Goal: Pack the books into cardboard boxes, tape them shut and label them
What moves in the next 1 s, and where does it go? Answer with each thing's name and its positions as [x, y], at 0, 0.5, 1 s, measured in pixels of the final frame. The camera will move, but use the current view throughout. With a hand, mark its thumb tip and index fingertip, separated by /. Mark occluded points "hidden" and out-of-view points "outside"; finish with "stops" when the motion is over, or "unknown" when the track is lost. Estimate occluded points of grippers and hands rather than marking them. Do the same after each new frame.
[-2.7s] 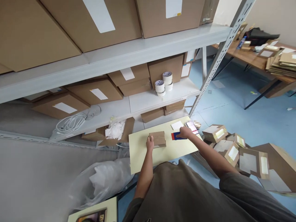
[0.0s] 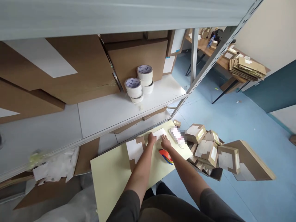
left hand: [156, 136]/[153, 132] [155, 136]/[156, 135] [160, 132]/[160, 133]
right hand: [163, 143]/[161, 136] [163, 143]/[160, 136] [165, 136]/[162, 137]

